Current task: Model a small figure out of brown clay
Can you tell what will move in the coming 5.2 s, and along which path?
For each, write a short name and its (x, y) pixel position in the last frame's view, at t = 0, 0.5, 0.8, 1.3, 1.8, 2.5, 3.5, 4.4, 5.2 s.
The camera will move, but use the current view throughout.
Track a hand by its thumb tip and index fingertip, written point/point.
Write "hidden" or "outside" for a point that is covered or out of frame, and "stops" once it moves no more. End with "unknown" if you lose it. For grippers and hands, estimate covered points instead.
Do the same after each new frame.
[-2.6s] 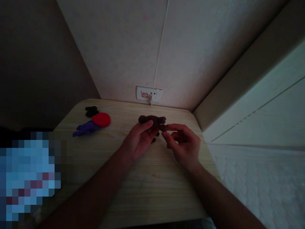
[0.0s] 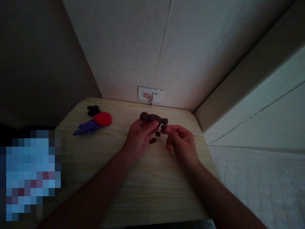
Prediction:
right hand: (165, 127)/(165, 130) (166, 133)/(164, 129) (166, 133)/(162, 129) (166, 131)/(168, 125) (165, 129)/(169, 128) (165, 128)/(168, 127) (163, 130)/(166, 130) (158, 134)/(165, 133) (159, 132)/(166, 133)

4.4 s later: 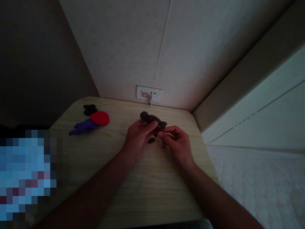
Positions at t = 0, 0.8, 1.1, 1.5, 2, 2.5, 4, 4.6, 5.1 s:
right hand: (157, 134)/(163, 133) (157, 133)/(164, 133) (156, 134)/(162, 132) (165, 126)/(163, 129) (164, 127)/(161, 131) (164, 125)/(161, 130) (157, 132)/(160, 135) stops

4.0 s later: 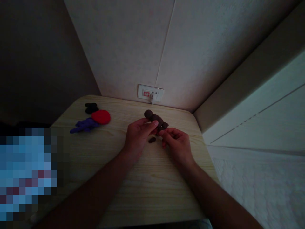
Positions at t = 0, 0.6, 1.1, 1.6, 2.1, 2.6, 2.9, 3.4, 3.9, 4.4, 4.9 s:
right hand: (158, 131)/(161, 134) (158, 131)/(163, 135) (159, 131)/(161, 134) (158, 133)/(161, 129) (161, 129)/(160, 130) (161, 129)/(161, 133) (162, 130)/(161, 133) (161, 130)/(163, 136) (161, 129)/(162, 133) (156, 136)/(167, 119) (159, 134)/(165, 125)

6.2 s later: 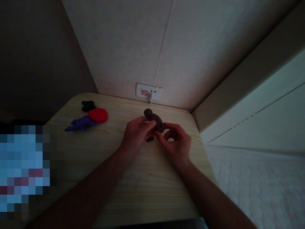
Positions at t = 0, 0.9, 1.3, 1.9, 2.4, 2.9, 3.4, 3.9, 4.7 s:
brown clay figure body with round head: (155, 119) (154, 118) (154, 119) (155, 119) (152, 117) (147, 112) (144, 110) stops
small brown clay leg piece: (160, 129) (156, 130) (156, 130) (156, 131) (155, 127) (158, 127) (157, 131) (155, 133) (152, 136)
left hand: (159, 121)/(157, 120) (158, 120)/(156, 121) (158, 121)/(157, 121) (159, 123)/(157, 122) (154, 119)/(154, 118) (151, 115)/(149, 116) (147, 112)/(144, 114) stops
right hand: (157, 133)/(163, 125) (162, 127)/(162, 125) (162, 126)/(162, 124) (162, 126)/(161, 125) (164, 126)/(162, 122) (157, 130)/(158, 127) (155, 133)/(156, 128) (151, 138)/(155, 131) (149, 140)/(155, 136)

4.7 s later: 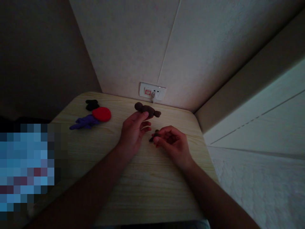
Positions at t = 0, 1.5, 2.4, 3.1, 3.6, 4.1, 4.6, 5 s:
brown clay figure body with round head: (148, 110) (153, 115) (156, 116) (159, 117) (160, 117) (158, 118) (154, 115) (152, 113)
left hand: (151, 112)/(147, 115) (156, 117)/(154, 119) (160, 119)/(157, 120) (163, 120)/(159, 120) (163, 120)/(161, 122) (162, 120)/(159, 121) (160, 118)/(156, 119) (156, 116)/(153, 118)
right hand: (153, 140)/(159, 136) (151, 140)/(148, 131) (153, 142)/(144, 142) (150, 143)/(148, 140) (150, 143)/(150, 139) stops

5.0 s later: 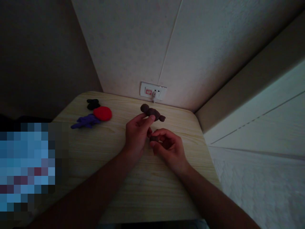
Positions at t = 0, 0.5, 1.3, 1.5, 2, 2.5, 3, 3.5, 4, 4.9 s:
brown clay figure body with round head: (152, 113) (153, 113) (153, 113) (155, 114) (156, 115) (158, 116) (158, 117) (158, 118) stops
small brown clay leg piece: (154, 138) (156, 139) (159, 127) (160, 127) (162, 125) (162, 126) (162, 127) stops
left hand: (156, 115)/(154, 118) (156, 115)/(154, 116) (156, 115)/(155, 116) (158, 117)/(156, 118) (160, 118)/(157, 119) (162, 120)/(158, 121) (162, 121)/(158, 122) (161, 121)/(159, 121) (162, 121)/(160, 121) (164, 123)/(160, 124)
right hand: (149, 143)/(152, 137) (149, 144)/(157, 138) (160, 128)/(160, 124) (160, 128)/(160, 125) (163, 127)/(162, 127) (163, 128)/(163, 128) (162, 127)/(163, 129) stops

